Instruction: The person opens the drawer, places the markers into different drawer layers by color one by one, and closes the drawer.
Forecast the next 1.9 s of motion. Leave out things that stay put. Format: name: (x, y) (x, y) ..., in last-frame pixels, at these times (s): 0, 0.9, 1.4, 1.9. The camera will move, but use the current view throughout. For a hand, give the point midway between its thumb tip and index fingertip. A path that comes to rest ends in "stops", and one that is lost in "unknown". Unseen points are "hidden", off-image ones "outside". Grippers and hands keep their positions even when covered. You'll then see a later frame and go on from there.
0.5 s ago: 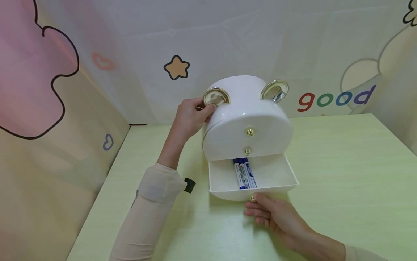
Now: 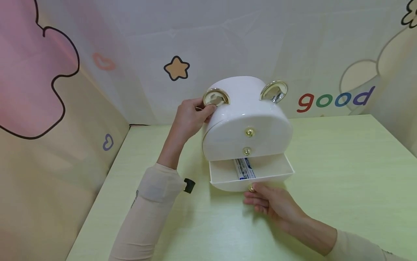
white drawer with gold knob: (250, 180) (246, 166) (245, 163) hidden
right hand: (249, 182) (245, 169) (244, 166) unknown

